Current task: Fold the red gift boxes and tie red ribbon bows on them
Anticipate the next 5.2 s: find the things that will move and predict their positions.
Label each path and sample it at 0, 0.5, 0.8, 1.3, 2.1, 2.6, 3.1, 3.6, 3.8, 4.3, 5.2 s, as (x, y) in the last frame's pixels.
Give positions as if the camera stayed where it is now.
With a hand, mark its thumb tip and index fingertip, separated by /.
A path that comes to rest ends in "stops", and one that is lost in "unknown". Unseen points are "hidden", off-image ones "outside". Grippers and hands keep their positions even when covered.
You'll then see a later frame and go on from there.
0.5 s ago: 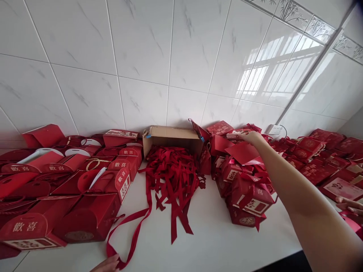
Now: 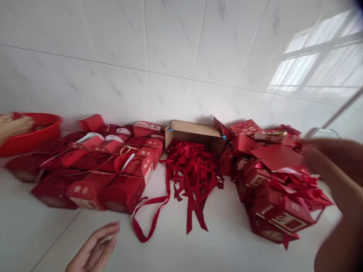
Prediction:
small red gift box with cord handle: (122, 193) (123, 195) (126, 210) (146, 214) (162, 202) (162, 202) (168, 213) (170, 214) (170, 214) (172, 216) (173, 216)
red satin ribbon: (153, 204) (153, 204) (152, 219) (181, 235) (188, 218) (199, 225) (204, 224) stops
left hand: (110, 234)/(108, 225) (131, 205)/(121, 196) (126, 226)/(120, 210) (138, 221)/(143, 206) (172, 231)/(167, 250) (164, 207)/(167, 204) (167, 211)/(170, 194) (169, 213)/(173, 196) (169, 214)/(173, 196) (172, 215)/(176, 197) (171, 205)/(174, 210)

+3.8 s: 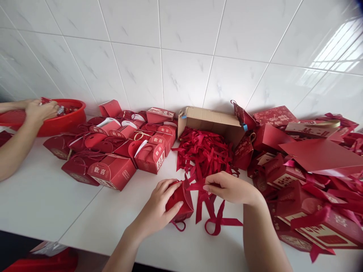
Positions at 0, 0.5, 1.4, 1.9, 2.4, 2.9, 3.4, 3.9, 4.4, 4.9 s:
small red gift box with cord handle: (179, 201) (182, 203) (182, 204) (181, 203) (181, 208) (182, 213) (185, 215) stops
red satin ribbon: (216, 218) (216, 217) (215, 218) (213, 217) (226, 225) (190, 229) (194, 229) (185, 208) (168, 201) (174, 197)
left hand: (178, 201)/(183, 184) (181, 202)/(186, 185) (181, 193)/(184, 198) (176, 194)/(178, 182) (162, 199)/(162, 197) (162, 200)/(162, 197) (171, 197)/(168, 207) (156, 197)/(153, 210) (143, 218)/(143, 219) (146, 190)/(154, 179)
right hand: (205, 188)/(220, 191) (207, 190)/(221, 194) (201, 194)/(211, 201) (193, 180)/(190, 186) (226, 185)/(225, 200) (179, 200)/(180, 207) (176, 202)/(175, 209) (194, 189)/(192, 192) (209, 233)/(200, 221) (220, 207)/(210, 197)

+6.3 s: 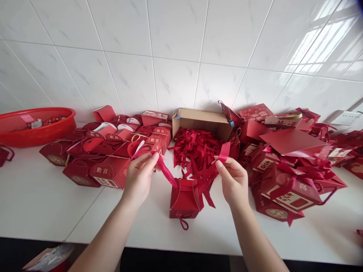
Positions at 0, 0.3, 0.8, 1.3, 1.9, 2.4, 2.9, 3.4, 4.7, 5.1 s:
red satin ribbon: (175, 182) (175, 179) (177, 178) (188, 176) (185, 174) (189, 196) (189, 196) (189, 198) (194, 193) (190, 192)
left hand: (158, 155)/(163, 157) (172, 150)/(177, 151) (183, 151)/(187, 161) (192, 176)/(192, 179) (184, 179)/(186, 177) (140, 220)/(136, 211) (182, 197)/(176, 191) (182, 197)/(169, 205) (188, 188)/(181, 188) (178, 190)/(172, 193)
right hand: (218, 164)/(216, 162) (210, 158)/(208, 155) (206, 157)/(202, 157) (196, 169)/(187, 175) (202, 174)/(189, 169) (232, 202)/(231, 193) (197, 196)/(203, 201) (196, 197)/(206, 205) (195, 195)/(189, 189) (193, 193)/(187, 195)

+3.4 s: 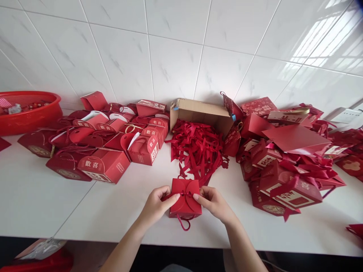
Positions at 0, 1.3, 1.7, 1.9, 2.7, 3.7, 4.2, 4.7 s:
small red gift box with cord handle: (185, 199) (185, 201) (185, 200) (183, 201) (180, 205) stops
red satin ribbon: (187, 194) (192, 190) (188, 189) (187, 192) (198, 190) (180, 190) (182, 190) (186, 186)
left hand: (179, 193)/(165, 201) (186, 186)/(179, 186) (176, 187)/(168, 189) (177, 189)/(168, 197) (191, 179)/(197, 170) (174, 192)/(176, 195) (177, 189)/(178, 193) (178, 191)/(180, 192)
right hand: (194, 194)/(204, 202) (193, 193)/(187, 186) (191, 191)/(185, 193) (189, 194)/(185, 194) (183, 195)/(182, 201) (184, 196)/(180, 190) (183, 192)/(181, 202) (185, 191)/(180, 199)

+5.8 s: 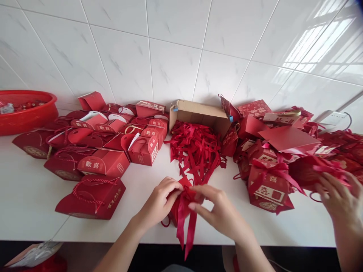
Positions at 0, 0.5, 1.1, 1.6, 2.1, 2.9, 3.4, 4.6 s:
red satin ribbon: (185, 204) (180, 201) (179, 203) (180, 205) (186, 199) (188, 198) (189, 200) (188, 197)
left hand: (178, 189)/(184, 194) (175, 187)/(180, 190) (174, 194)/(175, 198) (177, 191)/(174, 194) (186, 190)/(174, 195) (186, 191)/(176, 198) (186, 193)/(175, 200) (187, 188)/(178, 196)
right hand: (190, 204)/(187, 188) (191, 194)/(180, 195) (192, 197)/(176, 201) (189, 200)/(177, 208) (195, 193)/(197, 196) (193, 191)/(191, 193) (196, 184)/(195, 192) (202, 186)/(196, 183)

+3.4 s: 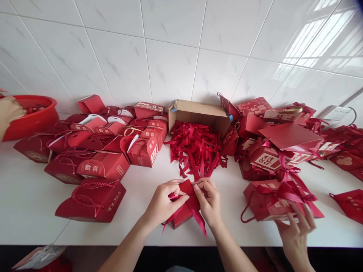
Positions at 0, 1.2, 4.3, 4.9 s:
small red gift box with cord handle: (184, 204) (185, 205) (297, 169) (297, 169)
red satin ribbon: (188, 202) (187, 199) (290, 154) (290, 154)
small red gift box with twisted rope handle: (92, 200) (92, 200) (92, 200) (170, 194)
red satin ribbon: hidden hidden (242, 207) (230, 195)
left hand: (186, 195)/(174, 202) (186, 189)/(177, 198) (159, 210)/(155, 179) (168, 192)/(173, 187)
right hand: (196, 185)/(195, 194) (202, 187)/(196, 184) (233, 191)/(231, 183) (180, 185)/(181, 184)

